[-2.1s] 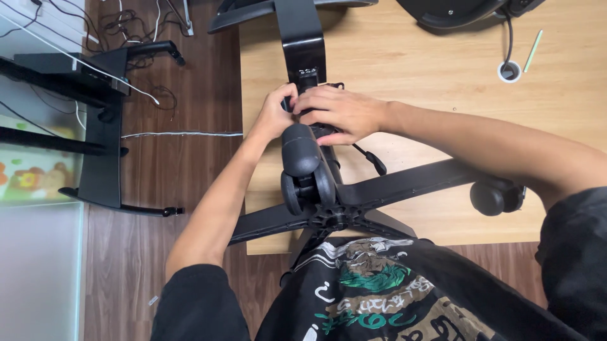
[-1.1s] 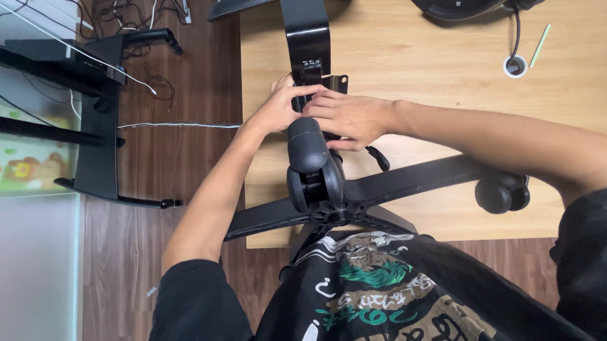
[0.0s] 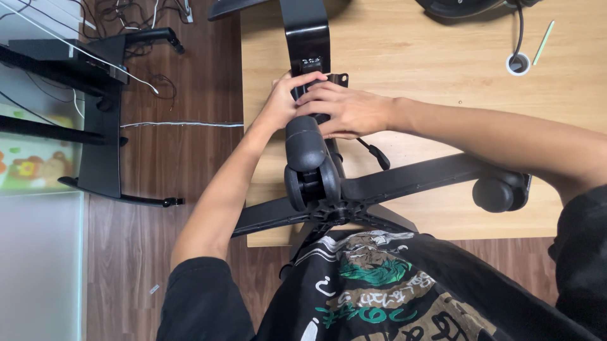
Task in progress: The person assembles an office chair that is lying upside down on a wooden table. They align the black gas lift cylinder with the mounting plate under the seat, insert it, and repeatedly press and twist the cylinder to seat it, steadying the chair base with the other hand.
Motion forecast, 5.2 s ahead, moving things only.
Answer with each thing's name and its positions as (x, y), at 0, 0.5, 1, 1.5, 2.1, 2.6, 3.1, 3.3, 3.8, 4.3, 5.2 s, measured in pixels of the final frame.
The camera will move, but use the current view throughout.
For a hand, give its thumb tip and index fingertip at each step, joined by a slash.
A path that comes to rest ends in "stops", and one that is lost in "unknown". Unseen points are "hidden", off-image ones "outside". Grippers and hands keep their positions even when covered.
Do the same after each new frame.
black cylindrical tension knob: (322, 116) (324, 120) (320, 125) (317, 124) (324, 126) (327, 112) (352, 82) (371, 94) (382, 124) (392, 126) (392, 126)
left hand: (322, 109)/(323, 78) (316, 108)/(322, 76) (319, 108)/(322, 77) (314, 109)/(324, 76) (319, 114)/(323, 78) (317, 113)/(322, 80) (321, 112)/(322, 79) (318, 114)/(323, 80) (316, 111)/(321, 80) (314, 112)/(323, 79) (310, 111)/(319, 76)
right hand: (328, 141)/(319, 136) (330, 140)/(309, 114) (329, 144)/(306, 114) (329, 141)/(309, 110) (338, 132)/(316, 114) (344, 132)/(330, 102) (357, 98)/(352, 72) (373, 102)/(368, 84) (381, 139)/(378, 119) (356, 158)/(346, 146) (328, 109)/(332, 81)

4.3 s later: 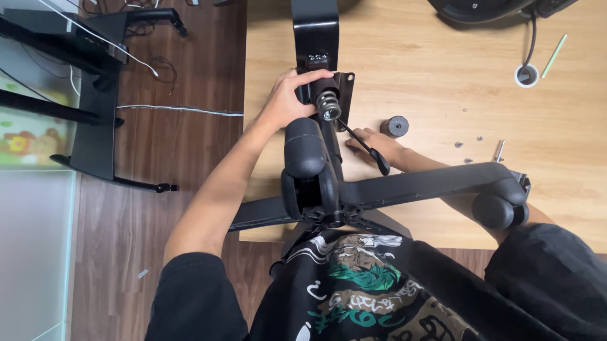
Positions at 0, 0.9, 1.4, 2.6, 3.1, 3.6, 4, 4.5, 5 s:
left hand: (318, 107)/(329, 74) (314, 106)/(325, 70) (307, 80)/(288, 78) (318, 98)/(315, 64) (316, 97)/(315, 64) (320, 96)/(318, 60) (310, 102)/(315, 52) (312, 126)/(300, 46) (316, 117)/(298, 58)
right hand: (357, 156)/(347, 143) (333, 105)/(338, 77) (331, 106)/(330, 81) (338, 135)/(326, 123) (331, 134)/(321, 122) (332, 134)/(324, 122) (331, 131)/(324, 118) stops

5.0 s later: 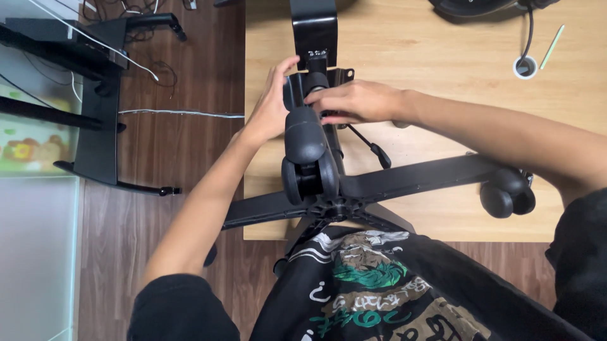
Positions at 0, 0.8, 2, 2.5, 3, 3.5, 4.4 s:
left hand: (314, 114)/(294, 56) (318, 70)/(321, 69) (310, 104)/(316, 67) (318, 101)/(318, 55) (320, 94)/(317, 53) (316, 93)/(321, 77) (311, 103)/(315, 82)

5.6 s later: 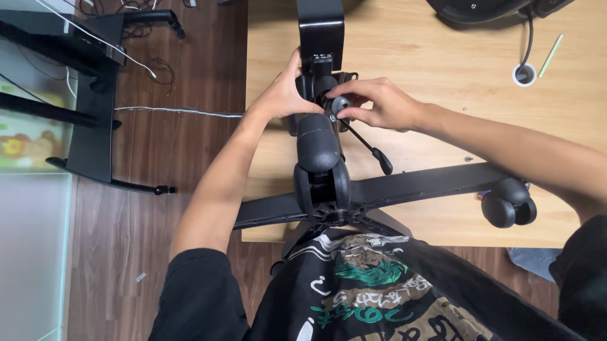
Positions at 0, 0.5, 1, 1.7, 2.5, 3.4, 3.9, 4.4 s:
black cylindrical tension knob: (425, 108) (425, 108) (425, 108) (425, 108) (425, 108) (345, 137) (337, 132) (334, 124)
round gray metal washer: (340, 105) (337, 115) (330, 111) (330, 114) (335, 119) hidden hidden hidden
left hand: (322, 113)/(308, 40) (318, 112)/(311, 45) (317, 113)/(311, 45) (315, 120)/(309, 43) (324, 122)/(308, 45) (317, 120)/(301, 45) (316, 121)/(295, 50) (317, 117)/(296, 50)
right hand: (342, 117)/(331, 95) (346, 123)/(333, 104) (340, 133)/(325, 119) (335, 128)/(323, 107) (352, 121)/(341, 92) (358, 146)/(330, 125) (351, 150)/(326, 128) (343, 145)/(321, 122)

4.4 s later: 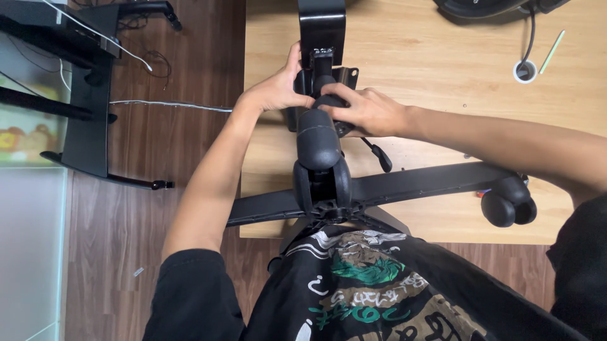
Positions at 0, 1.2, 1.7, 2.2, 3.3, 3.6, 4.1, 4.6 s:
black cylindrical tension knob: (335, 114) (333, 105) (338, 102) (339, 106) (339, 104) (333, 101) (334, 103) (336, 108)
left hand: (317, 109)/(296, 39) (330, 94)/(309, 29) (324, 96)/(316, 43) (320, 99)/(319, 50) (315, 100)/(324, 55) (319, 92)/(318, 43) (329, 91)/(323, 59) (327, 92)/(320, 55)
right hand: (342, 138)/(321, 113) (331, 122)/(320, 86) (332, 123)/(330, 84) (344, 125)/(325, 90) (335, 117)/(328, 88) (329, 117)/(321, 85) (336, 124)/(323, 89) (346, 130)/(320, 99)

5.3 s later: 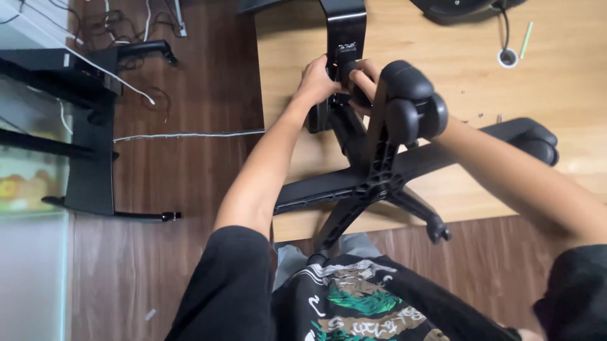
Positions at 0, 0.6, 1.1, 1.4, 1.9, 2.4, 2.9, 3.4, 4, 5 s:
black office chair frame with wheeled base: (360, 150) (371, 156) (374, 165) (372, 169) (374, 171) (377, 173) (371, 172) (375, 175) stops
black cylindrical tension knob: (358, 87) (367, 93) (367, 96) (368, 99) (381, 109) (374, 110) (378, 112) (373, 108) (382, 117) (368, 109)
left hand: (346, 89)/(337, 63) (355, 92)/(351, 70) (355, 97)/(353, 78) (360, 101)/(359, 83) (366, 103)/(368, 89) (365, 109)/(369, 72) (373, 104)/(357, 55) (370, 102)/(361, 65) (369, 95)/(361, 71) (369, 98)/(361, 72)
right hand: (352, 107)/(346, 84) (358, 113)/(369, 74) (352, 110)/(362, 81) (359, 117)/(375, 82) (363, 122)/(392, 96) (364, 126)/(380, 96) (376, 120)/(389, 96) (369, 137)/(367, 94) (390, 109)/(399, 110) (373, 138)/(365, 105)

